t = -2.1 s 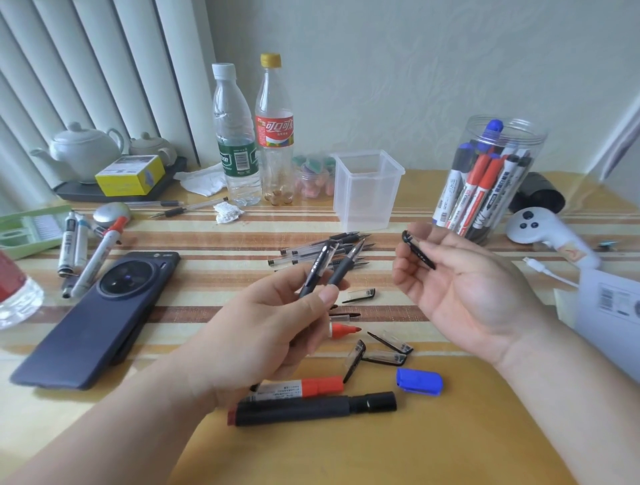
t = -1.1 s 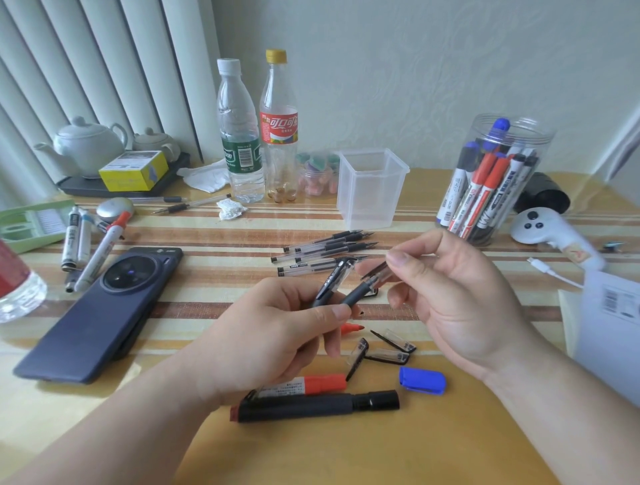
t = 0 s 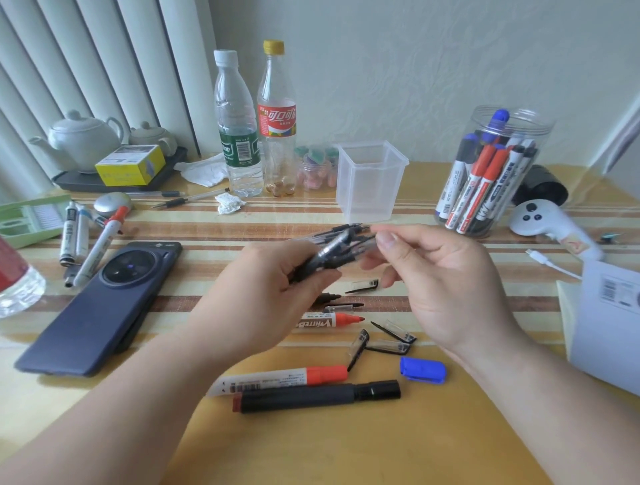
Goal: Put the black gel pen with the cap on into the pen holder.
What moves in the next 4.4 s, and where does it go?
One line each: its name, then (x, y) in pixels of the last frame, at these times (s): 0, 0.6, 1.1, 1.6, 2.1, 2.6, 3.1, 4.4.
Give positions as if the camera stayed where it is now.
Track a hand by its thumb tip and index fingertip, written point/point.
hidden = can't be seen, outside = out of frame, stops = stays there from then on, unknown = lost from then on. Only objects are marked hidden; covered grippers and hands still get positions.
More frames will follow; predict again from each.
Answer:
bunch of black gel pens: (318, 262) (272, 244) (283, 248) (240, 225) (231, 248) (239, 248) (241, 244) (292, 249)
black gel pen: hidden hidden hidden (340, 221) (336, 240) (341, 253) (348, 251) hidden
gel pen cap: (395, 332) (387, 330) (381, 329) (433, 218) (416, 243) (414, 246) (409, 242) hidden
left hand: (330, 272)/(312, 290) (293, 257)/(273, 261) (293, 264)/(280, 268) (297, 246)/(257, 251) (284, 249)/(250, 252) (296, 257)/(259, 261) (305, 261)/(259, 263) (296, 258)/(291, 255)
right hand: (380, 239)/(372, 224) (388, 324)/(389, 316) (390, 327)/(378, 316) (431, 230)/(433, 224) (418, 239)/(414, 239) (419, 247)/(403, 245) (412, 245)/(401, 241) (379, 341)/(386, 327)

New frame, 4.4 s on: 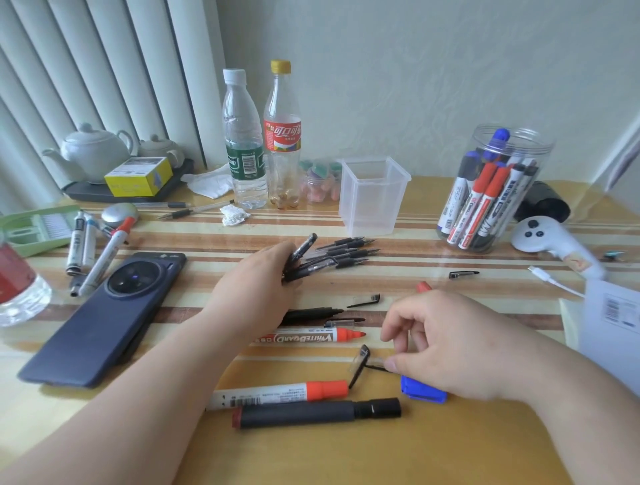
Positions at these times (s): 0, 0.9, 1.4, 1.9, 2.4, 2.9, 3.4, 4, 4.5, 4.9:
bunch of black gel pens: (295, 263) (280, 269) (275, 263) (284, 268) (286, 270) (296, 276) (347, 275) (317, 243) (322, 258) (313, 245)
black gel pen: hidden (333, 268) (337, 263) (344, 270) (344, 274) (348, 274) hidden hidden hidden hidden
gel pen cap: (381, 366) (401, 293) (426, 249) (416, 257) (403, 266) (400, 273) hidden hidden hidden hidden
gel pen cap: (358, 366) (358, 366) (358, 366) (358, 366) (358, 366) (358, 366) (358, 366) (367, 364) (398, 340) (426, 254)
left hand: (298, 271)/(294, 268) (300, 274)/(294, 288) (293, 269)/(297, 290) (301, 273)/(303, 292) (316, 274)/(311, 294) (317, 271)/(291, 294) (349, 275)/(340, 280) (324, 262)/(311, 263) (320, 272)/(304, 283) (329, 271)/(329, 283)
right hand: (380, 357)/(387, 344) (400, 292)/(409, 292) (428, 254)/(410, 245) (411, 265)/(397, 255) (401, 267)/(379, 259) (392, 276)/(382, 273) (374, 272)/(364, 265) (350, 368)/(376, 353) (396, 347)/(392, 337) (421, 250)/(430, 251)

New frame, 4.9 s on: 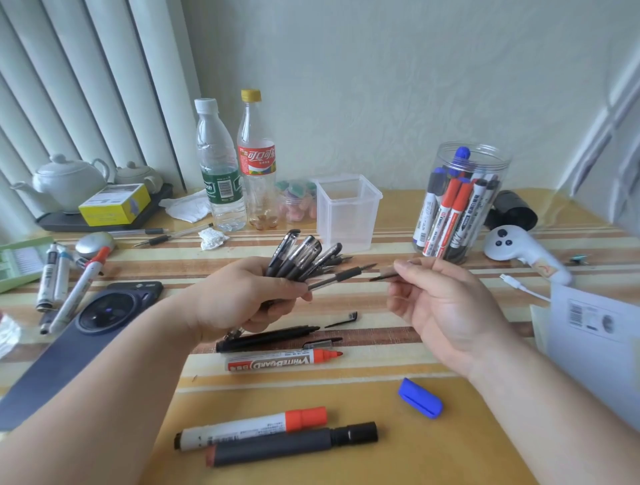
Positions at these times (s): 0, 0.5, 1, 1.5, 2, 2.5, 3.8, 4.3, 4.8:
bunch of black gel pens: (288, 268) (280, 269) (286, 272) (329, 278) (304, 140) (344, 165) (352, 201) stops
bunch of three black gel pens: (317, 266) (317, 266) (317, 266) (317, 266) (317, 266) (317, 266) (323, 267) (304, 266) (286, 294)
gel pen cap: (393, 273) (390, 268) (381, 273) (368, 268) hidden hidden hidden hidden hidden
gel pen cap: (439, 285) (439, 285) (439, 285) (439, 285) (439, 285) (439, 285) hidden (436, 292) (369, 294)
left hand: (302, 294)/(304, 305) (297, 293)/(303, 304) (307, 300)/(303, 312) (343, 295)/(316, 312) (342, 136)/(329, 157) (368, 153)/(355, 134) (307, 274)/(317, 257) (302, 278)/(305, 255) (288, 300)/(285, 314)
right hand: (391, 268)/(398, 269) (396, 262)/(399, 259) (386, 271)/(399, 269) (377, 272)/(378, 271) (362, 295)/(352, 275) (352, 309)/(339, 307) (432, 291)/(421, 272) (448, 302)/(441, 301) (377, 281)/(361, 278)

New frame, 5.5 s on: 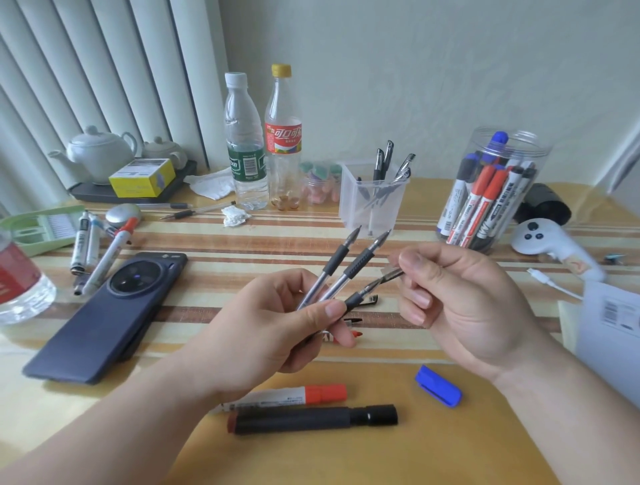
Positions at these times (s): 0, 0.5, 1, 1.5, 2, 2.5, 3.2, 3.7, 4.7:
bunch of three black gel pens: (328, 289) (326, 290) (298, 263) (310, 285) (320, 288) (322, 294) (319, 289) (322, 291) (317, 314)
gel pen cap: (389, 277) (369, 295) hidden hidden hidden hidden hidden hidden hidden
gel pen cap: (351, 321) (351, 321) (337, 324) (387, 311) (409, 261) (390, 276) (388, 270) hidden hidden
gel pen cap: (367, 301) (367, 301) (367, 301) (367, 301) (367, 301) (367, 301) (367, 301) (359, 304) (400, 283)
left hand: (339, 305)/(323, 310) (342, 304)/(313, 305) (295, 255)/(298, 288) (314, 276)/(308, 302) (320, 284)/(317, 308) (324, 287)/(317, 315) (326, 268)/(310, 313) (313, 279)/(327, 297) (322, 305)/(297, 331)
right hand: (406, 262)/(391, 264) (377, 284)/(373, 294) (351, 319)/(331, 321) (387, 315)/(376, 309) (414, 269)/(418, 258) (403, 275)/(389, 273) (411, 284)/(381, 277) (364, 299)/(368, 308) (397, 289)/(380, 284)

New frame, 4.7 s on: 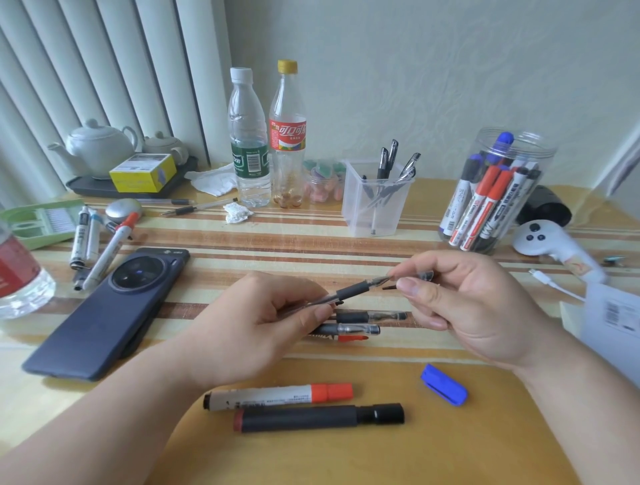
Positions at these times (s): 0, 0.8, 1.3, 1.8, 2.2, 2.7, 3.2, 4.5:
bunch of three black gel pens: (325, 311) (343, 323) (350, 311) (350, 317) (348, 305) (348, 305) (347, 301) (358, 270)
gel pen cap: (410, 280) (397, 302) (403, 271) (394, 271) (394, 268) (394, 270) (381, 274) hidden
left hand: (330, 302)/(304, 328) (341, 305)/(304, 333) (348, 291)/(312, 329) (345, 292)/(315, 327) (345, 284)/(345, 322) (347, 289)/(336, 321) (360, 315)/(351, 313) (361, 284)/(363, 294)
right hand: (407, 287)/(388, 282) (394, 306)/(384, 314) (436, 266)/(406, 258) (413, 261)/(432, 282) (415, 258)/(420, 279) (408, 254)/(421, 283) (401, 260)/(398, 279) (410, 257)/(412, 194)

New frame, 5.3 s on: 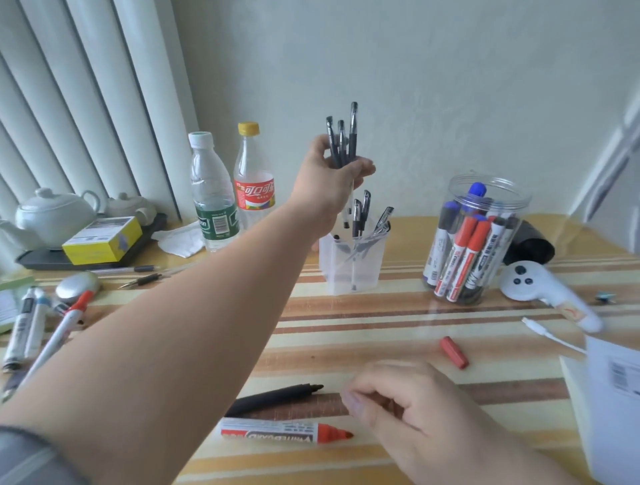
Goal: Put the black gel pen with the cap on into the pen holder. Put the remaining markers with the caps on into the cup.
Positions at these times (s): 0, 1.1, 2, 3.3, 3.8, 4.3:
bunch of three black gel pens: (343, 162) (339, 244) stops
red whiteboard marker: (282, 431) (282, 431) (302, 421) (267, 395) (281, 410) (289, 419)
black marker: (270, 399) (300, 409) (290, 396) (283, 416) (293, 438) (294, 447)
blue marker cap: outside outside outside (372, 387) (361, 401) (354, 421)
red marker cap: (454, 352) (447, 350) (410, 338) (421, 409) (399, 411) (390, 427)
left hand: (363, 168)/(348, 148) (296, 432)/(301, 429) (296, 440)/(307, 416) (286, 406)/(296, 416) (293, 427)/(300, 447) (299, 435)/(300, 461)
right hand: (346, 393)/(354, 412) (439, 347)/(439, 329) (405, 337)/(400, 334) (374, 412)/(364, 401) (365, 412)/(341, 401) (356, 433)/(339, 427)

